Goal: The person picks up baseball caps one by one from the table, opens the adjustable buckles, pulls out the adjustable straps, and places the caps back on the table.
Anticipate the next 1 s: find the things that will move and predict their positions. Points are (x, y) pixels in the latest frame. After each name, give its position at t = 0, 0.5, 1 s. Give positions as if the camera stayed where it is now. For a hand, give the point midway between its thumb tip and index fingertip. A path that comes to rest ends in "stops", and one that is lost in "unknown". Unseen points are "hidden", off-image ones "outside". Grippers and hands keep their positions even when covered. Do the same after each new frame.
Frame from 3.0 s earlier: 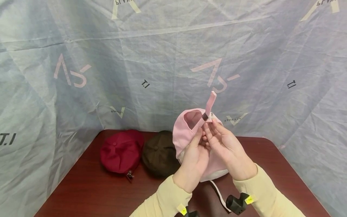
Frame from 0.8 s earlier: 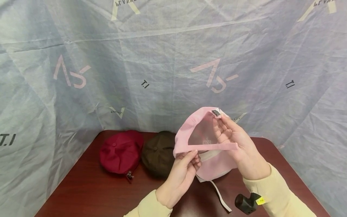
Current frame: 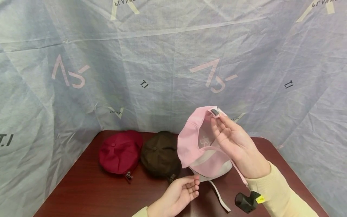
pink baseball cap: (203, 140) (201, 139) (192, 134)
left hand: (197, 178) (195, 173) (185, 163)

